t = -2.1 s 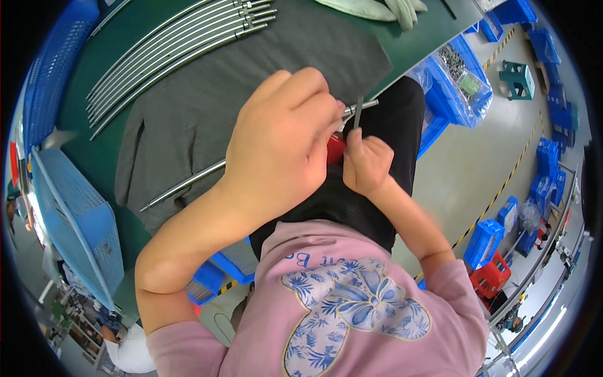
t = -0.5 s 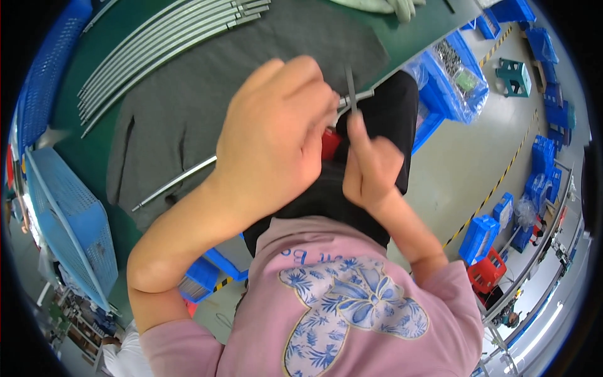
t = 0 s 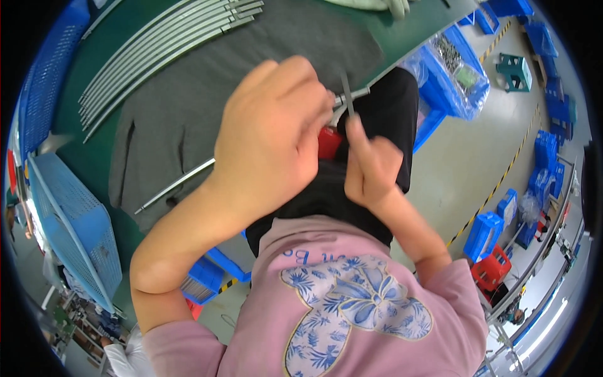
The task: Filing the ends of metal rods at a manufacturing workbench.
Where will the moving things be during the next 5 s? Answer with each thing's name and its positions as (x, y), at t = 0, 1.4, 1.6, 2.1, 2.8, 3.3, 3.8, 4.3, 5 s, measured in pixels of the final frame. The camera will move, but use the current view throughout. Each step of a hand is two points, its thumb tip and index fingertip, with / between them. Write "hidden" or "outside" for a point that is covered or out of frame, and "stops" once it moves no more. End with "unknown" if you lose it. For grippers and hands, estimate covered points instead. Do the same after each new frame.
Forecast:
flat metal hand file: (349, 98) (335, 97) (323, 59) (324, 66) (331, 110) (364, 121) hidden hidden hidden
white work glove: (377, 4) (377, 4) (377, 4) (377, 4) (377, 4) (377, 4) (377, 4) (331, 26) (347, 9)
left hand: (315, 107)/(312, 108) (310, 111)/(310, 108) (307, 107)/(306, 105) (306, 110)/(306, 112) (306, 110)/(303, 109) (301, 112)/(308, 100) (304, 109)/(310, 98) (308, 107)/(312, 102) (312, 117)/(311, 107)
right hand: (350, 149)/(339, 114) (349, 158)/(336, 118) (341, 134)/(330, 93) (342, 137)/(330, 95) (343, 159)/(333, 128) (361, 169)/(362, 139) outside (358, 58)/(384, 70) (423, 2)/outside

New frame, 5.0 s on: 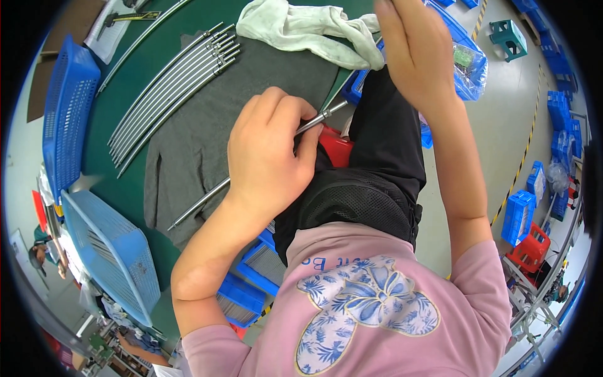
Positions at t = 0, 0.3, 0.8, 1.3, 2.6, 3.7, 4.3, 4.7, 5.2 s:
flat metal hand file: hidden hidden (334, 116) (334, 112) (321, 92) (316, 84) (337, 117) (330, 88) (322, 80)
right hand: (364, 2)/outside (395, 118)/(388, 72) (370, 167)/(350, 123) (371, 151)/(342, 122) (365, 154)/(337, 115) (352, 159)/(328, 114) (349, 162)/(333, 132) (344, 144)/(325, 118) (346, 138)/(326, 108)

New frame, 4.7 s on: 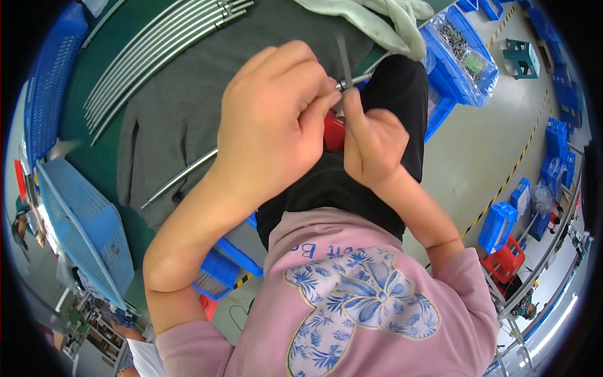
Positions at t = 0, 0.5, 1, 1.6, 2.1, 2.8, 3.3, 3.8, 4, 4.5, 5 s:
flat metal hand file: (345, 64) (340, 55) (336, 53) (351, 91) (350, 84) (337, 60) (337, 55) (339, 71) (349, 108) (371, 58) (394, 1)
white work glove: (369, 14) (369, 14) (369, 14) (369, 14) (369, 14) (369, 14) (369, 14) (369, 14) (369, 14) (369, 14) (326, 18)
left hand: (319, 93)/(315, 93) (327, 102)/(322, 101) (328, 100)/(322, 100) (324, 96)/(317, 97) (324, 95)/(315, 97) (325, 98)/(319, 97) (320, 95)/(316, 96) (320, 98)/(316, 100) (322, 96)/(317, 95) (317, 98)/(316, 92) (315, 99)/(309, 95)
right hand: (348, 126)/(336, 96) (353, 121)/(341, 85) (363, 135)/(344, 84) (344, 139)/(338, 110) (355, 139)/(344, 110) (368, 142)/(348, 93) (351, 125)/(337, 87) (348, 127)/(335, 96) (359, 153)/(350, 127) outside (350, 41)/(373, 45)

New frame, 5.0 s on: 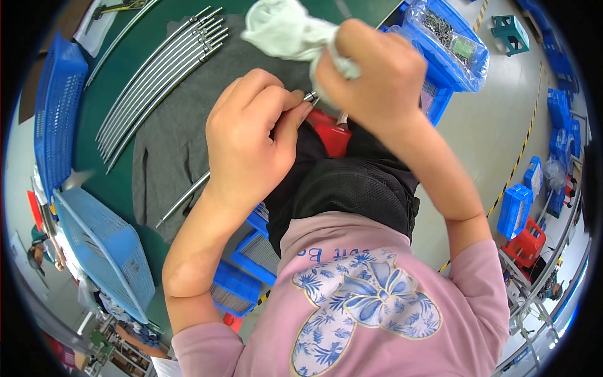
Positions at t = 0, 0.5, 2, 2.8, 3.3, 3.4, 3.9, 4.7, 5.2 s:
flat metal hand file: (360, 4) outside outside (381, 26) (318, 47) (319, 46) (326, 54) (333, 75) (328, 87)
steel rod with collar: (249, 143) (256, 150) (94, 37) (120, 44) stops
white work glove: (297, 36) outside outside stops
steel rod with collar: hidden hidden hidden (234, 129) (236, 152) (240, 153) (241, 149) (248, 137) (252, 135)
left hand: (301, 112)/(294, 109) (307, 120)/(304, 112) (94, 32)/(89, 18) (274, 114)/(291, 90) (284, 134)/(291, 115) (291, 139)/(293, 121) (296, 134)/(294, 117) (304, 105)/(301, 96) (305, 107)/(308, 91)
right hand: (324, 52)/(344, 52) outside (318, 42)/(343, 39) (362, 65)/(360, 58) (338, 93)/(331, 79) (341, 88)/(338, 77) (345, 95)/(337, 86) (358, 136)/(345, 100) (358, 148)/(334, 110)

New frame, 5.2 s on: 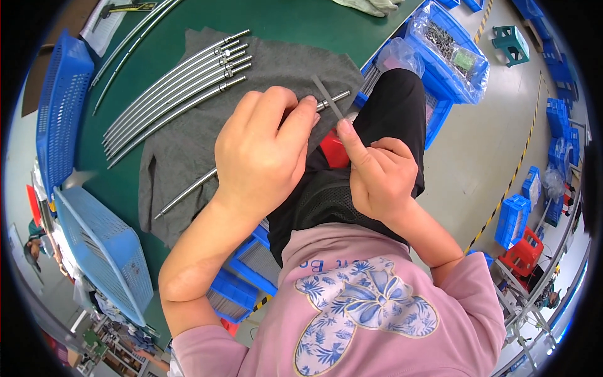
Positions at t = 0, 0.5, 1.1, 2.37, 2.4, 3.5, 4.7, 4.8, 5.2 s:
flat metal hand file: (330, 100) (321, 86) (333, 96) (344, 114) (342, 105) (324, 75) (332, 105) (325, 86) (338, 130)
left hand: (307, 119)/(310, 104) (310, 123)/(313, 112) (310, 123)/(313, 115) (312, 122)/(314, 116) (314, 122)/(315, 116) (304, 117)/(305, 110) stops
right hand: (358, 160)/(336, 123) (365, 172)/(340, 124) (354, 169)/(339, 128) (348, 147)/(334, 118) (352, 151)/(338, 122) (339, 142)/(320, 107) (343, 148)/(327, 118) (342, 150)/(323, 120) (356, 174)/(342, 148)

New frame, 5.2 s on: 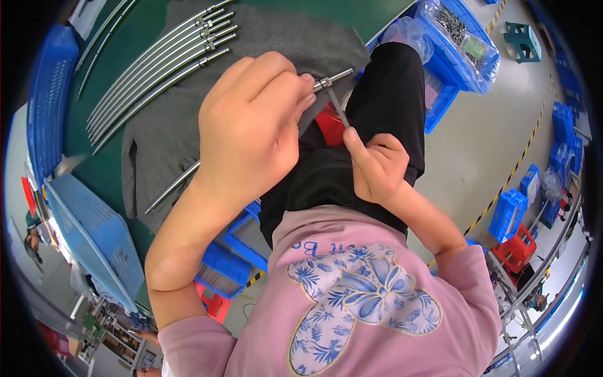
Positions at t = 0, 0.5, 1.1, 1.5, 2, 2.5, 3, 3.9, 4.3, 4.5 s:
flat metal hand file: (338, 108) (364, 94) (384, 86) hidden hidden hidden (367, 69) (341, 90) (327, 64) (342, 84)
white work glove: hidden hidden hidden outside (318, 8) outside stops
left hand: (299, 101)/(305, 89) (293, 103)/(304, 87) (304, 112)/(304, 103) (305, 102)/(299, 98) (308, 103)/(303, 97) (312, 104)/(305, 97) (313, 98)/(310, 89) (307, 95)/(312, 84) stops
right hand: (355, 157)/(341, 129) (371, 150)/(365, 117) (377, 143)/(380, 109) outside (346, 51)/(367, 66) outside (370, 135)/(376, 86) (362, 150)/(341, 112) (374, 142)/(342, 92) (380, 150)/(353, 111)

